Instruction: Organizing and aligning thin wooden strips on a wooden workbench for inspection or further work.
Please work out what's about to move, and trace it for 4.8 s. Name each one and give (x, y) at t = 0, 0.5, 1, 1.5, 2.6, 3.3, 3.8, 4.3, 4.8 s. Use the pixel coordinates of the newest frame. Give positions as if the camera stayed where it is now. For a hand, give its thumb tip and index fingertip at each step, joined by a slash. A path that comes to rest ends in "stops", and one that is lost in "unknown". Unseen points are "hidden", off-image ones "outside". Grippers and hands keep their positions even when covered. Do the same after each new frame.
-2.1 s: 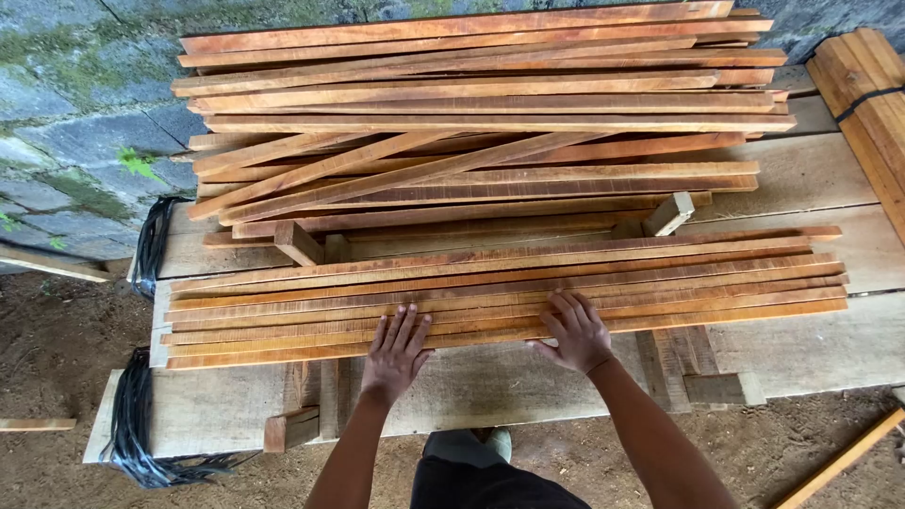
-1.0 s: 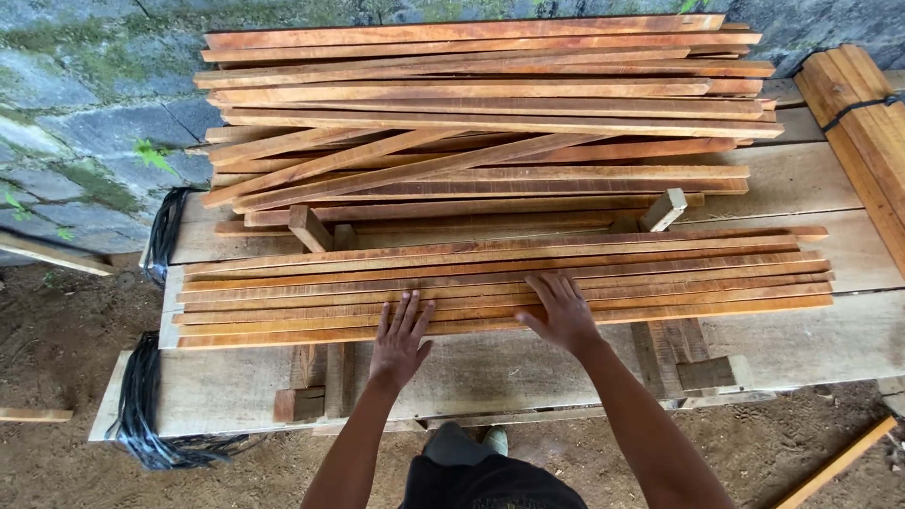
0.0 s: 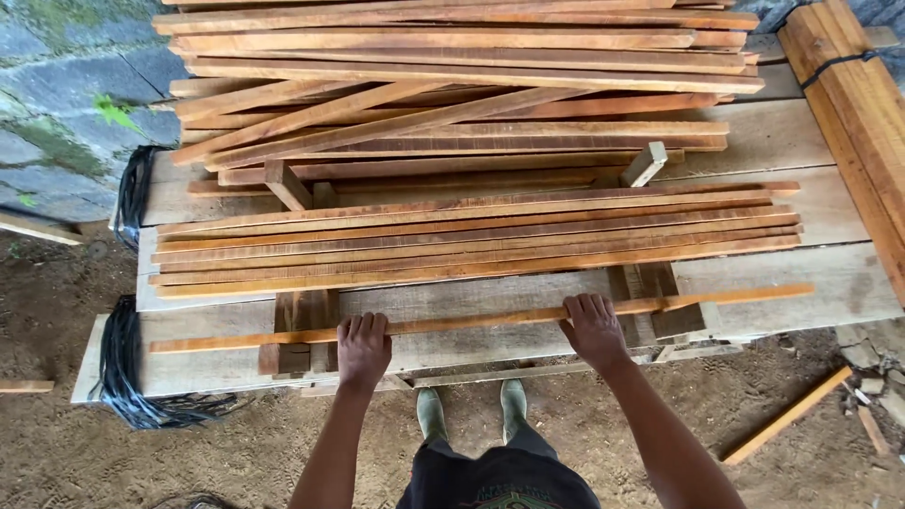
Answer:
thin orange wooden strip: (477, 269) (477, 269) (477, 269) (488, 274) (487, 304) stops
thin tan wooden strip: (474, 257) (474, 257) (474, 257) (474, 257) (474, 257) (484, 258) (486, 268) (487, 299) (486, 295)
left hand: (384, 333)/(383, 328) (417, 339)/(417, 333) (384, 318)/(382, 321) (392, 289)/(381, 293) (394, 303)/(387, 309) (401, 280)/(386, 259) (402, 283)/(391, 272) (443, 297)/(434, 301) (383, 292)/(378, 301)
right hand: (559, 322)/(567, 307) (532, 317)/(536, 316) (578, 301)/(585, 308) (562, 273)/(566, 266) (571, 293)/(580, 295) (553, 266)/(560, 239) (553, 269)/(557, 253) (514, 289)/(526, 297) (569, 277)/(578, 283)

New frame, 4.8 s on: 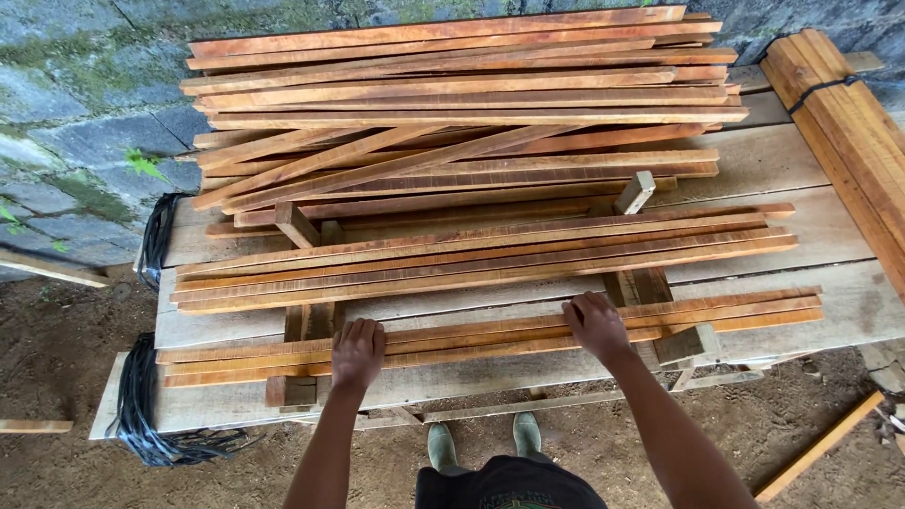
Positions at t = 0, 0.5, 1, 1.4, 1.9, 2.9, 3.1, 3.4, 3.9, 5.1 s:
thin tan wooden strip: (482, 277) (478, 282) (481, 285) (483, 306) (484, 319) stops
left hand: (381, 326)/(377, 335) (393, 307)/(384, 290) (394, 312)/(387, 292) (399, 322)/(392, 312) (391, 298)/(382, 306) (394, 307)/(392, 276) stops
right hand: (563, 308)/(574, 314) (554, 289)/(558, 270) (548, 292)/(559, 272) (550, 300)/(559, 289) (551, 293)/(563, 297) (553, 286)/(557, 255) stops

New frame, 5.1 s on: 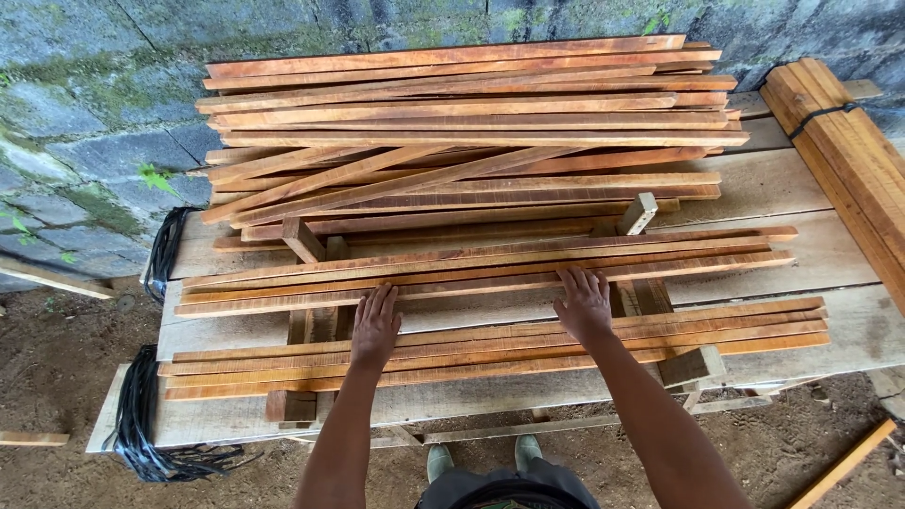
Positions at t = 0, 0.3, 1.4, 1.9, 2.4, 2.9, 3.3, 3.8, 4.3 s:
thin brown wooden strip: (481, 284) (481, 284) (481, 284) (481, 284) (481, 284) (481, 284) (481, 284) (483, 284) (479, 306)

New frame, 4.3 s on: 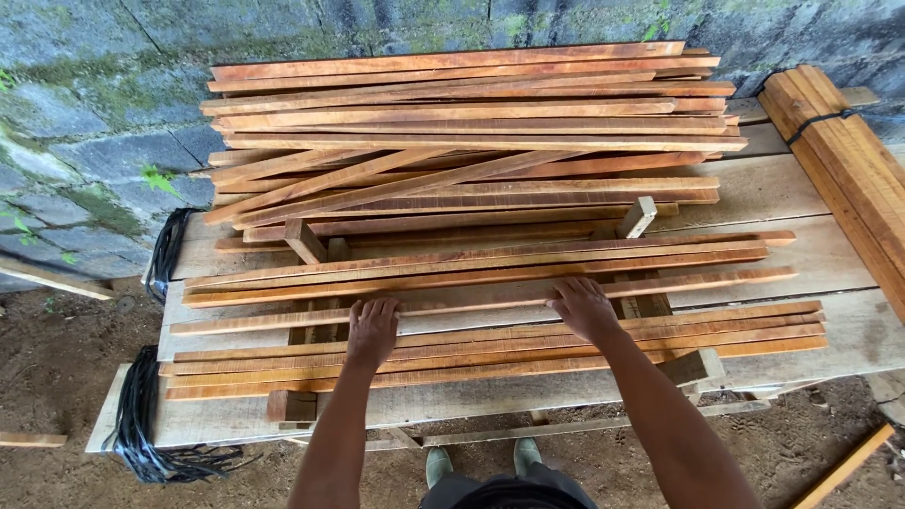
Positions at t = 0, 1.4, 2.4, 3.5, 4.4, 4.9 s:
thin brown wooden strip: (478, 307) (488, 324) stops
thin reddish-orange wooden strip: (475, 276) (481, 275) (482, 308) stops
thin pale yellow wooden strip: (475, 263) (475, 263) (475, 263) (475, 267) (480, 293) (485, 298)
left hand: (399, 312)/(397, 301) (398, 300)/(396, 274) (400, 306)/(395, 311) (397, 290)/(391, 268) (399, 293)/(394, 298) (400, 298)/(395, 302)
right hand: (553, 303)/(552, 284) (554, 284)/(559, 260) (555, 291)/(564, 295) (555, 281)/(561, 257) (556, 282)/(567, 283) (551, 279)/(567, 284)

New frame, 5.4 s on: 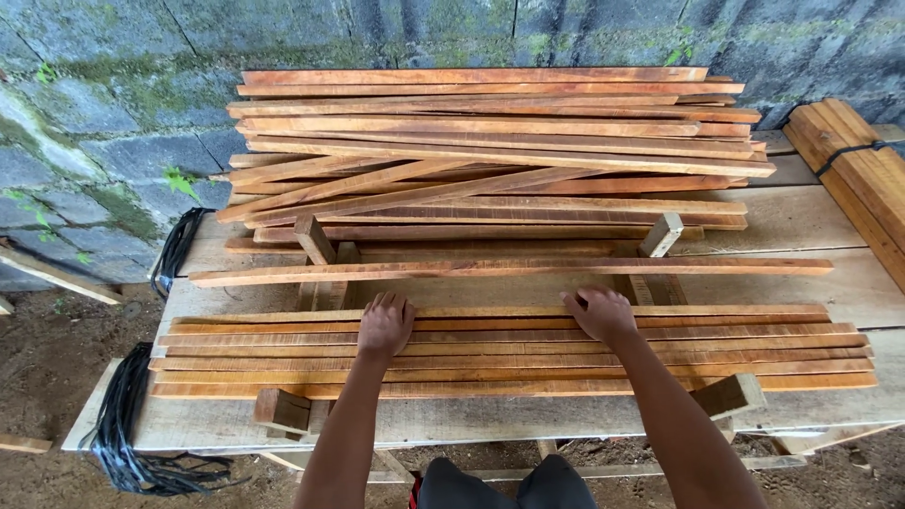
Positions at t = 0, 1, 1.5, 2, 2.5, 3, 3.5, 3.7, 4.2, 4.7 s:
long reddish-brown wooden strip: (503, 267) (503, 267) (503, 267) (503, 267) (503, 267) (503, 267) (503, 267) (502, 270) (501, 289) (500, 300)
left hand: (410, 305)/(403, 311) (410, 304)/(405, 309) (400, 301)/(399, 297) (398, 300)/(400, 280) (397, 300)/(398, 284) (397, 300)/(399, 286) (397, 293)/(400, 272) (406, 294)/(405, 263) (409, 298)/(407, 280) (408, 301)/(403, 300)
right hand: (563, 297)/(580, 304) (566, 295)/(580, 295) (572, 293)/(583, 284) (574, 292)/(579, 264) (576, 294)/(578, 263) (575, 295)/(577, 263) (573, 287)/(575, 254) (565, 275)/(572, 261) (568, 288)/(571, 270) (564, 297)/(572, 291)

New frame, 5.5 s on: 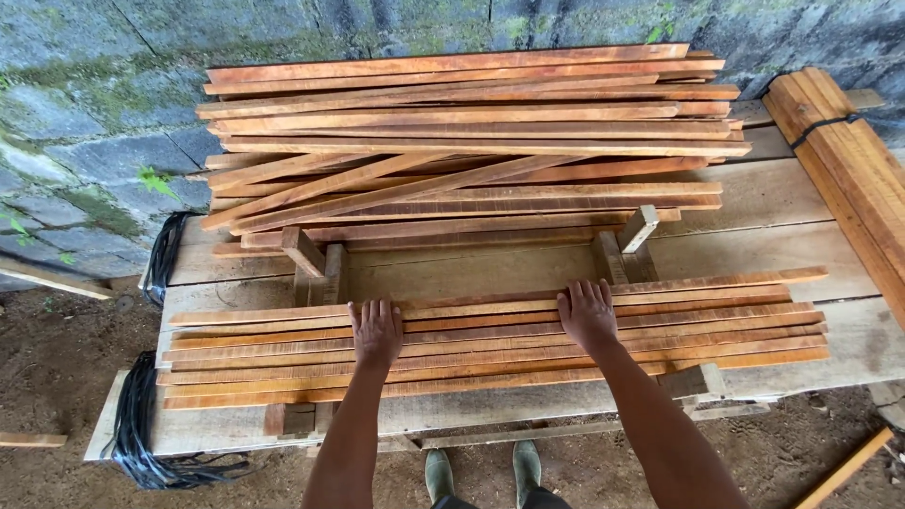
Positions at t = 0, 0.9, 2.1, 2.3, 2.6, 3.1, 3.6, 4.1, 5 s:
thin pale yellow wooden strip: (479, 310) (479, 310) (479, 310) (479, 310) (479, 310) (479, 310) (479, 310) (485, 309) (485, 284)
long reddish-brown wooden strip: (491, 300) (494, 301) (498, 297) (494, 299) (496, 300) (492, 291) (492, 272) (493, 265) (493, 265)
left hand: (395, 310)/(388, 304) (393, 325)/(381, 303) (400, 317)/(384, 300) (400, 321)/(383, 303) (396, 320)/(381, 304) (406, 296)/(388, 306) (408, 273)/(386, 280) (415, 305)/(406, 315) (411, 301)/(398, 286)
right hand: (558, 296)/(569, 287) (562, 310)/(579, 287) (567, 303)/(584, 283) (565, 305)/(582, 286) (562, 306)/(581, 288) (545, 284)/(564, 292) (544, 261)/(566, 270) (552, 299)/(568, 302) (547, 289)/(566, 275)

